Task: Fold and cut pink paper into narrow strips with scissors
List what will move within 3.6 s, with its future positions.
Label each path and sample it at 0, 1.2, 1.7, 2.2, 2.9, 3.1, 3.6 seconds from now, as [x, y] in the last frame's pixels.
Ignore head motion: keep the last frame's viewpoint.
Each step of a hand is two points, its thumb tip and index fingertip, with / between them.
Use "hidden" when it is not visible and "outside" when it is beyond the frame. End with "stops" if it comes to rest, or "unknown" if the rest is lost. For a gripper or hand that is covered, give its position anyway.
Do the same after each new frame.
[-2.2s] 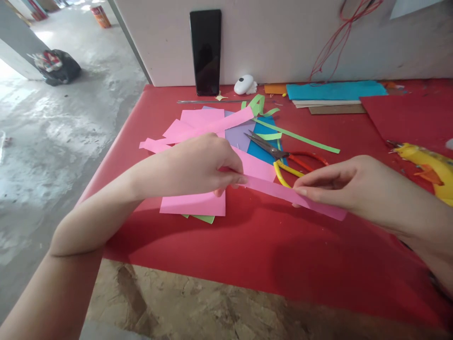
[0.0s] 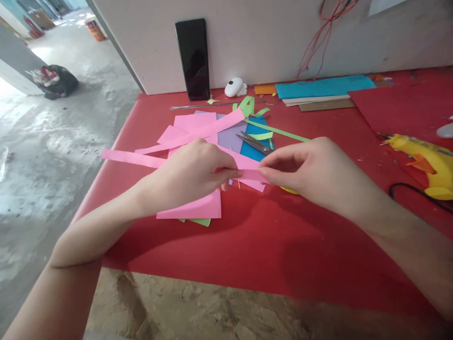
long folded pink paper strip: [241, 174] [242, 180] [232, 184] [243, 185] [236, 178] [239, 147] [252, 177]
left hand: [235, 170]/[231, 186] [233, 177]/[227, 190] [238, 181]/[228, 197] [241, 184]/[229, 199] [234, 174]/[220, 190] [229, 154]/[220, 171] [216, 149]/[249, 130]
right hand: [259, 174]/[259, 183] [285, 155]/[278, 159] [248, 179]/[243, 187] [256, 181]/[249, 187] [298, 173]/[300, 179] [318, 166]/[319, 171] [244, 179]/[239, 155]

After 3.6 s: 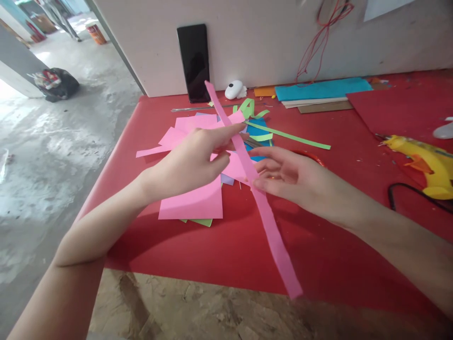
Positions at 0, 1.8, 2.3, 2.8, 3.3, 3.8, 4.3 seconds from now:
long folded pink paper strip: [253, 178] [261, 174] [250, 174] [238, 173] [250, 181] [223, 147] [334, 150]
right hand: [246, 179]/[240, 156] [278, 173]/[278, 177] [255, 176]/[248, 181] [284, 176]/[287, 177] [257, 179]/[252, 186] unknown

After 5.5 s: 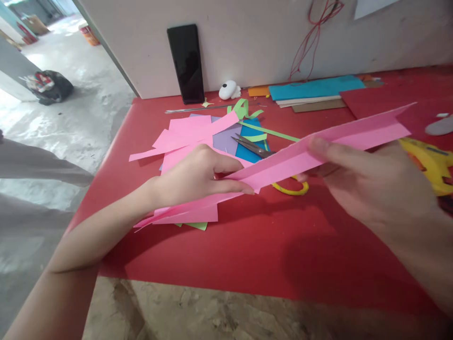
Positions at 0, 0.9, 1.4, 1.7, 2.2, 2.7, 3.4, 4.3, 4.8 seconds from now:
long folded pink paper strip: [273, 168] [333, 114] [208, 144] [317, 154] [317, 158] [310, 158] [317, 167] [272, 183] [220, 198]
left hand: [251, 188]/[216, 190] [192, 156]/[204, 157] [319, 143]/[361, 110] [338, 170]/[348, 121] [335, 173]/[321, 137] [327, 172]/[342, 108] [284, 169]/[279, 181] [288, 196]/[273, 210] [294, 210]/[278, 227]

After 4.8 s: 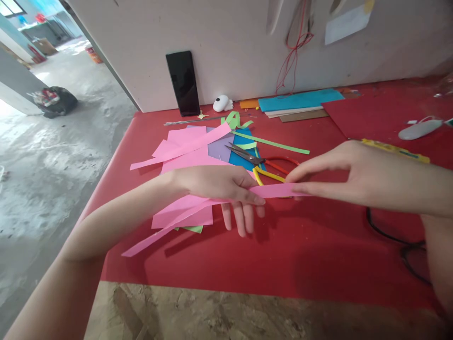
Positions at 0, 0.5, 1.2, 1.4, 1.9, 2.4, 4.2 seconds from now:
long folded pink paper strip: [212, 201] [216, 204] [248, 203] [253, 206] [253, 203] [259, 201] [341, 196]
left hand: [274, 209]/[262, 225] [270, 220]/[248, 221] [274, 224]/[251, 232] [277, 221]/[254, 243] [258, 219]/[257, 226] [273, 213]/[251, 230] [250, 210]/[249, 230]
right hand: [286, 187]/[283, 195] [278, 194]/[287, 205] unknown

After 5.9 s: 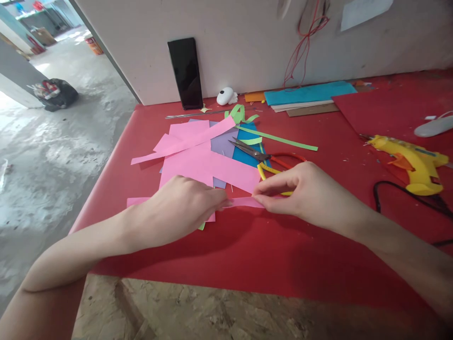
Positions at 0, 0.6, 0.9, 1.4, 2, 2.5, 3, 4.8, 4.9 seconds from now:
long folded pink paper strip: [234, 202] [211, 191] [237, 194] [241, 197] [205, 188] [249, 196] [243, 196] [256, 182] [266, 201]
left hand: [217, 196]/[203, 216] [195, 187]/[190, 198] [230, 192]/[224, 197] [228, 192]/[226, 202] [193, 183]/[196, 192] [241, 197]/[230, 207] [227, 195]/[219, 214] [225, 197]/[241, 180] [227, 215]/[256, 212]
right hand: [258, 195]/[254, 205] [265, 187]/[263, 195] [258, 192]/[248, 196] [265, 192]/[257, 201] [278, 167]/[268, 166] [260, 188]/[249, 197] [277, 188]/[264, 195] [325, 127]/[324, 132] [319, 123]/[314, 133]

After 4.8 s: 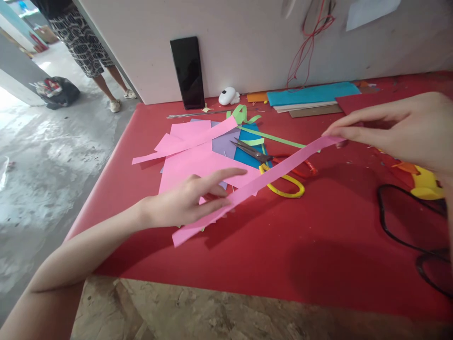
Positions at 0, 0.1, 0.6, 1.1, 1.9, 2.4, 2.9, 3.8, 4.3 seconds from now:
long folded pink paper strip: [258, 183] [269, 203] [261, 263] [294, 207] [345, 183] [287, 185] [268, 190] [218, 189] [199, 178]
left hand: [227, 198]/[244, 181] [229, 217]/[259, 214] [260, 179]/[258, 188] [255, 193]/[233, 198] [260, 200]/[244, 204] [238, 188]/[227, 198] [234, 190]/[229, 192] [208, 183]/[208, 196] [193, 178]/[190, 187]
right hand: [331, 128]/[329, 133] [325, 124]/[320, 134] [275, 155]/[263, 152] [258, 190]/[250, 196] [262, 192]/[255, 203] [278, 180]/[277, 187] [273, 182]/[268, 193] [286, 184]/[290, 189] [315, 167]/[316, 169]

